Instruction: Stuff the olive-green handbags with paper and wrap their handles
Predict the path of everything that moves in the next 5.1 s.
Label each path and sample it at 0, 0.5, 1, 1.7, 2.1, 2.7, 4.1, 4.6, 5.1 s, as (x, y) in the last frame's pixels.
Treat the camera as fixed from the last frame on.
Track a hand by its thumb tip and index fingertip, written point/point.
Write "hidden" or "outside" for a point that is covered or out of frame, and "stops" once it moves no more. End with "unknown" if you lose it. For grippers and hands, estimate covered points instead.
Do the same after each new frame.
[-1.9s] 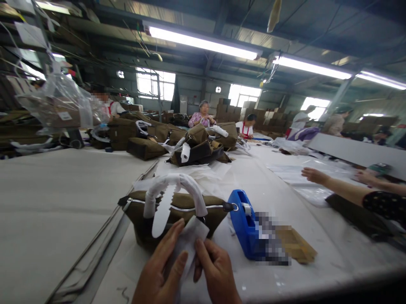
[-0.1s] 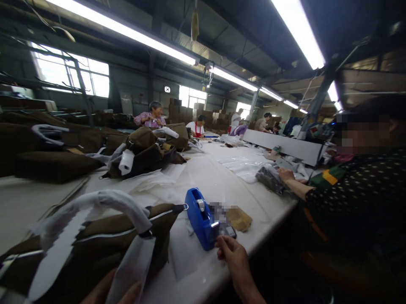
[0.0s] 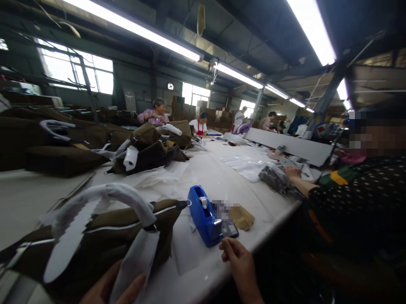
white wrapping paper sleeve: hidden (136, 270) (136, 270) (135, 274) (137, 272) (144, 272) hidden hidden (129, 277)
right hand: (222, 237)/(220, 244) (156, 268)/(157, 281) (147, 248)/(156, 265) (152, 257)/(146, 268) (159, 278)/(151, 274) outside (210, 212)/(209, 216) (220, 234)/(218, 234) (208, 259)/(208, 264)

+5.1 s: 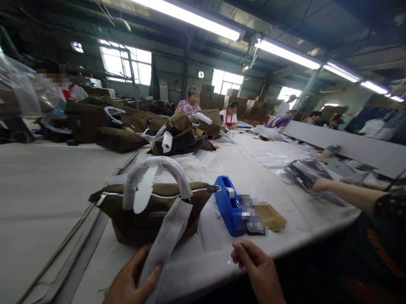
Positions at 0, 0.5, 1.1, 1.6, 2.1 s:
left hand: (159, 262)/(160, 250) (160, 271)/(163, 256) (160, 271)/(161, 249) (160, 270)/(156, 243) (162, 271)/(158, 244)
right hand: (236, 246)/(233, 250) (163, 258)/(166, 274) (178, 255)/(187, 261) (182, 260)/(177, 249) (177, 264)/(177, 267)

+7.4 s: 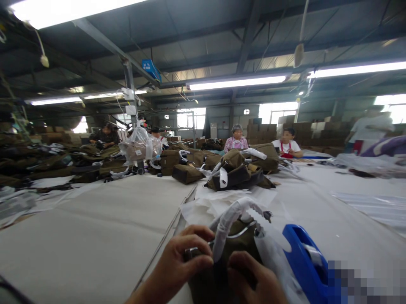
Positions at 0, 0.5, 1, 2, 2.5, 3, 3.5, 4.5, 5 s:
olive-green handbag with wrapped handles: (228, 253) (223, 249) (223, 249) (220, 247) stops
brown cardboard hang tag: hidden hidden (237, 292) (240, 297) (236, 297) (234, 282) (233, 284) (233, 286) (232, 292)
left hand: (213, 256)/(210, 259) (231, 271)/(232, 277) (227, 270)/(231, 273) (222, 263)/(228, 268) (222, 263)/(228, 263) (223, 260)/(228, 261) (228, 260)/(236, 260) (226, 261)/(233, 249) (226, 262)/(235, 254)

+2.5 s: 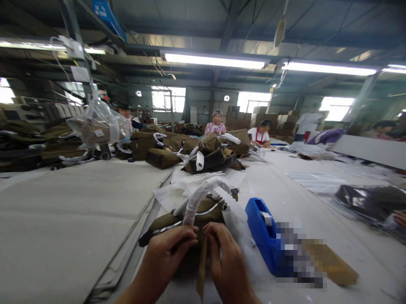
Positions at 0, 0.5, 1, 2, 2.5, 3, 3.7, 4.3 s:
olive-green handbag with wrapped handles: (190, 228) (190, 228) (190, 228) (190, 228) (190, 228) (190, 228) (193, 236) (191, 229)
brown cardboard hang tag: (202, 266) (202, 254) (201, 256) (201, 257) (199, 263) (198, 257) (179, 235) (167, 222)
left hand: (191, 240)/(197, 240) (192, 238)/(197, 238) (197, 236)/(204, 236) (195, 238)/(202, 226) (195, 239)/(203, 231) (179, 242)/(184, 231) (166, 240)/(146, 213) (162, 200)/(155, 192)
right hand: (213, 237)/(205, 236) (215, 234)/(209, 229) (206, 236)/(206, 234) (210, 237)/(207, 230) (209, 241)/(202, 237) (211, 250)/(214, 232) (239, 237)/(245, 221) (216, 199)/(211, 184)

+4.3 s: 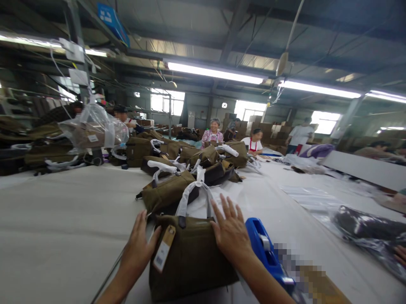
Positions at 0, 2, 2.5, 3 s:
olive-green handbag with wrapped handles: (190, 258) (197, 224) (264, 178) (254, 178)
white wrapping paper sleeve: hidden (228, 223) (290, 196) hidden
brown cardboard hang tag: (164, 248) (161, 220) hidden hidden
right hand: (216, 223)/(212, 204) (235, 227)/(223, 225) (266, 193)/(256, 196) (192, 177)/(191, 181)

